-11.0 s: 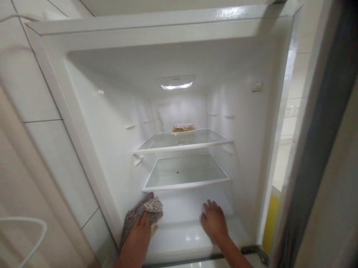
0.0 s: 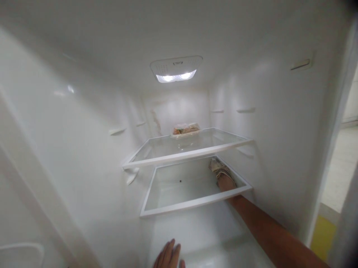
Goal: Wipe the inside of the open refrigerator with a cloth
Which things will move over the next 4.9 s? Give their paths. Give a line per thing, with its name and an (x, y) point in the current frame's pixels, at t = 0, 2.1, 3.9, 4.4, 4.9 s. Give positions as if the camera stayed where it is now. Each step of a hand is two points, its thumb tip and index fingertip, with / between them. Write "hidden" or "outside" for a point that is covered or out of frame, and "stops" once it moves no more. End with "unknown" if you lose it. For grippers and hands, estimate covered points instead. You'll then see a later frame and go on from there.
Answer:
gray-brown patterned cloth: hidden (230, 200) hidden hidden (172, 223)

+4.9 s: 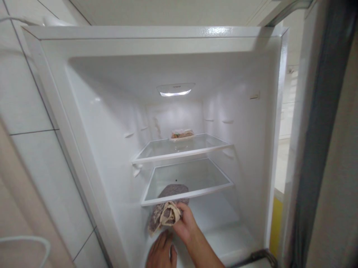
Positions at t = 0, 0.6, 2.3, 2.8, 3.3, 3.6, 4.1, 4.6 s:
gray-brown patterned cloth: (168, 208) (219, 195) hidden (163, 178) (200, 170) (198, 174) (166, 184) (209, 181)
left hand: (170, 246)/(172, 234) (171, 246)/(172, 235) (161, 211)/(162, 199) (161, 212)/(164, 200) (162, 211)/(162, 199) (163, 210)/(163, 199) (160, 213)/(162, 200) (161, 213)/(163, 198)
right hand: (173, 206)/(170, 204) (226, 197)/(227, 194) unknown

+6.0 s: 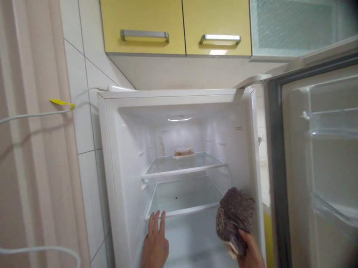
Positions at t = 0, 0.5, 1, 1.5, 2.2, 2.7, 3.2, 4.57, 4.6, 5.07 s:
gray-brown patterned cloth: (235, 218) (208, 203) (212, 195) (192, 194) (200, 193) (198, 196) (174, 206) (207, 188) (207, 187) (203, 181)
left hand: (157, 237)/(164, 213) (158, 235)/(165, 212) (162, 234)/(166, 212) (165, 232)/(166, 212) (159, 236)/(164, 213) (163, 235)/(161, 212) (174, 212)/(172, 202) (217, 188)/(214, 184) (217, 187)/(214, 183) (210, 179)/(205, 176)
right hand: (237, 238)/(238, 230) (203, 204)/(202, 206) (199, 195)/(202, 188) (179, 195)/(183, 189) (189, 193)/(191, 188) (186, 198)/(188, 192) (187, 217)/(180, 217) (221, 218)/(222, 198) (221, 218)/(222, 198) (223, 216)/(218, 201)

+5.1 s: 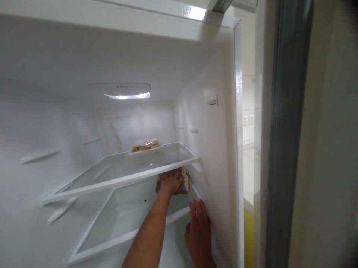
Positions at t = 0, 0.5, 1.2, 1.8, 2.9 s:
gray-brown patterned cloth: (174, 181) (121, 201) (180, 188) (144, 216) hidden
left hand: (183, 177)/(178, 174) (128, 198)/(126, 193) (192, 188)/(187, 181) (148, 220)/(149, 207) unknown

